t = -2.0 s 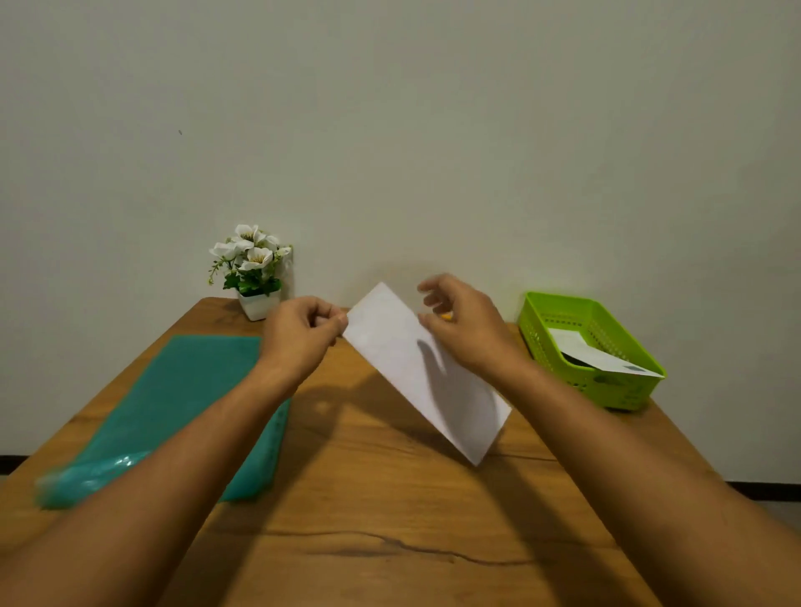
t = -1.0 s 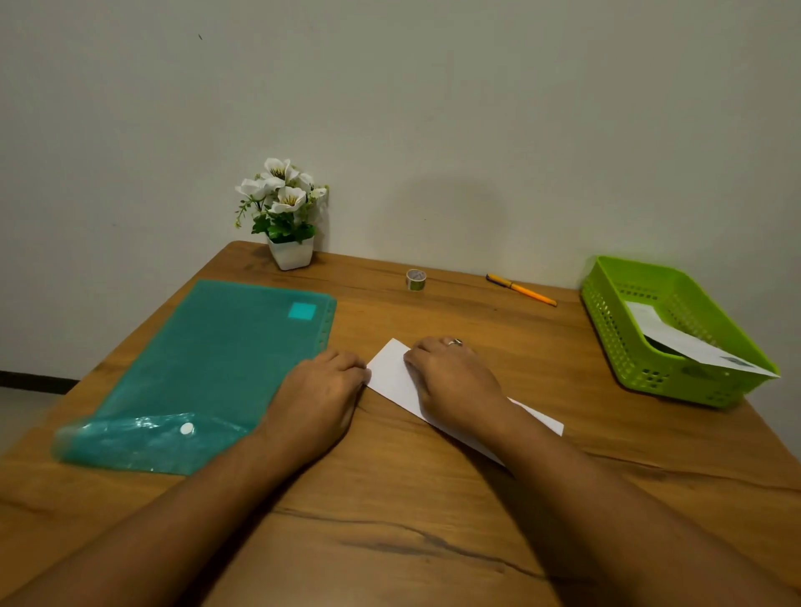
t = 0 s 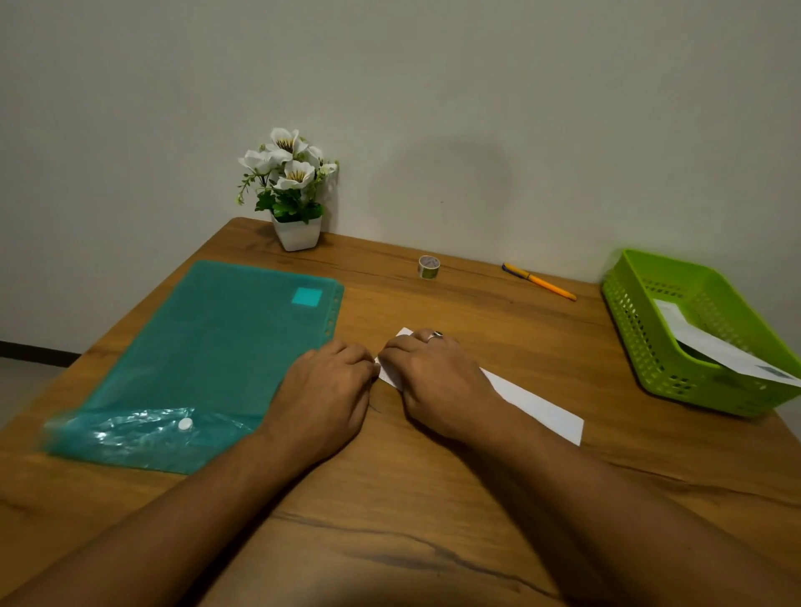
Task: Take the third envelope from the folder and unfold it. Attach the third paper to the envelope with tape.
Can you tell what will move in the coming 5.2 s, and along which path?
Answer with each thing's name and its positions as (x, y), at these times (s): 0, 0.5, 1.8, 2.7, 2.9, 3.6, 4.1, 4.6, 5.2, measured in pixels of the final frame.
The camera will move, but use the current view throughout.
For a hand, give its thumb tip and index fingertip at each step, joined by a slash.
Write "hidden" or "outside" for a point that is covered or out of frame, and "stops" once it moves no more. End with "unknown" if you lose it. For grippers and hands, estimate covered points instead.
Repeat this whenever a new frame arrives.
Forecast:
white envelope: (476, 400) (479, 400) (464, 378) (464, 370) stops
small tape roll: (429, 267) (429, 267) (429, 267) (429, 267) (433, 267) (477, 307) (471, 372) (470, 378) (467, 379)
left hand: (371, 379)/(379, 368) (372, 382)/(378, 372) (387, 383)/(390, 345) (425, 306)/(422, 283) (437, 279)/(432, 254) (470, 305)/(472, 314) (467, 376)/(461, 381) (476, 386)/(461, 387) (477, 390)/(452, 387)
right hand: (399, 374)/(382, 355) (392, 376)/(379, 366) (414, 389)/(407, 353) (492, 368)/(515, 331) (494, 368)/(516, 330) (495, 368)/(517, 329) (494, 388)/(497, 372) (485, 385)/(482, 378) (480, 390)/(480, 387)

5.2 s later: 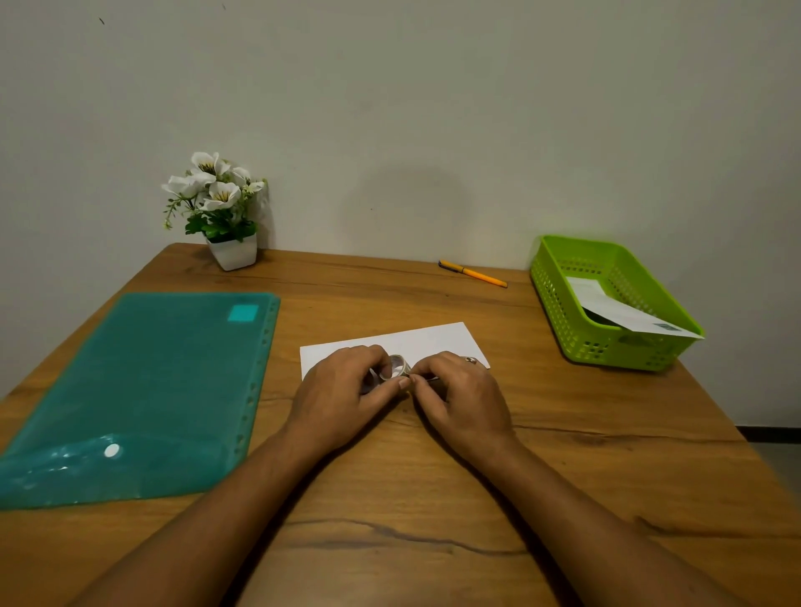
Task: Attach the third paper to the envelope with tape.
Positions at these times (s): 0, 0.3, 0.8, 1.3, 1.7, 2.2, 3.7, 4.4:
small tape roll: (397, 368) (399, 369) (402, 370) (399, 370) (398, 363) (398, 285) (387, 268) (387, 268)
small stamp-like piece of tape: hidden hidden (418, 366) (443, 349) (443, 343) (445, 329) (434, 340) (438, 341)
left hand: (406, 377)/(386, 378) (404, 378)/(389, 378) (403, 378)/(391, 378) (398, 378)/(389, 376) (396, 371)/(384, 371) (406, 289)/(390, 292) (435, 347)/(437, 349) (426, 342)/(429, 331)
right hand: (412, 377)/(414, 374) (415, 375)/(415, 375) (430, 366)/(428, 369) (448, 353)/(445, 359) (451, 343)/(450, 351) (453, 336)/(453, 342) (438, 359)/(434, 350) (451, 342)/(451, 349)

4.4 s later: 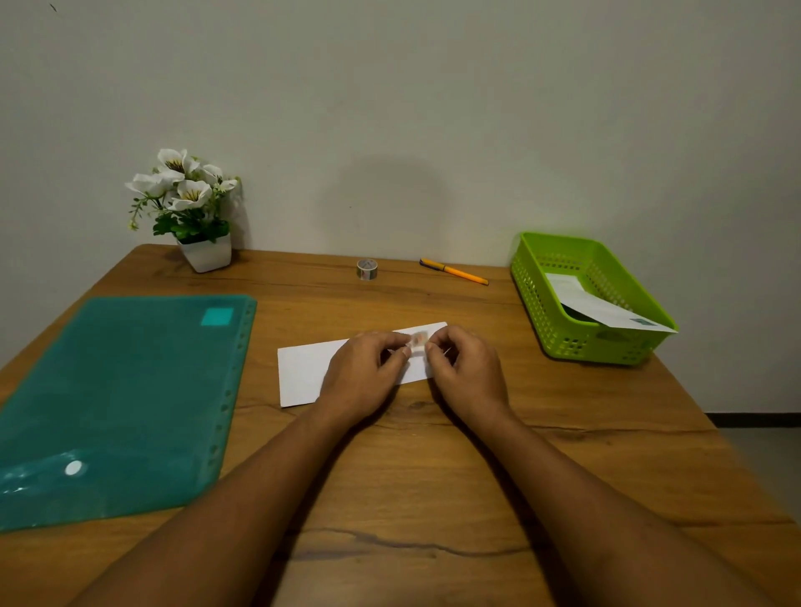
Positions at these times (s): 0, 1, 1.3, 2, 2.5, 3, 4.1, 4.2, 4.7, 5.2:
right hand: (432, 342)/(432, 349) (430, 333)/(437, 339) (428, 333)/(436, 337) (427, 329)/(438, 336) (427, 333)/(441, 331) (422, 325)/(447, 327) (423, 348)/(418, 334) (421, 345)/(424, 330) (426, 352)/(427, 337) (420, 350)/(423, 331)

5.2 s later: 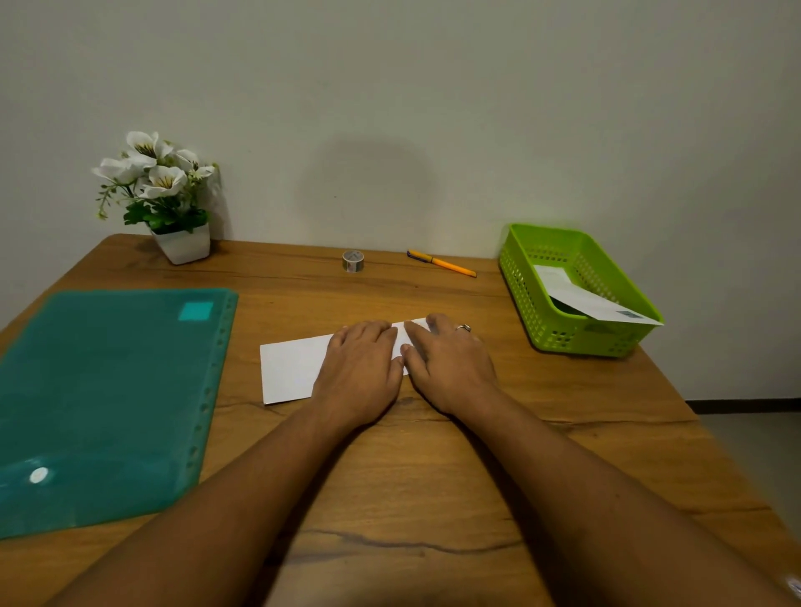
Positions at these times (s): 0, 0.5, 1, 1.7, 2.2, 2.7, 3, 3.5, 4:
white envelope: (355, 359) (355, 359) (358, 364) (360, 371) (364, 366) (394, 325) (437, 319) (528, 308) (622, 283)
small stamp-like piece of tape: (411, 329) (413, 330) (413, 330) (413, 330) (426, 318) (471, 313) (506, 314) (582, 342) (642, 305)
left hand: (399, 350)/(395, 322) (401, 351)/(397, 323) (320, 372)/(285, 333) (314, 388)/(291, 354) (307, 377)/(304, 346) (293, 333)/(296, 319) (328, 307)/(332, 301) (444, 247)/(440, 255) (588, 279)/(585, 265)
right hand: (408, 344)/(412, 324) (415, 352)/(414, 336) (414, 366)/(415, 341) (414, 376)/(422, 356) (440, 354)/(462, 328) (490, 346)/(483, 350) (531, 325)/(528, 330) (611, 356)/(607, 353) (664, 320)/(663, 319)

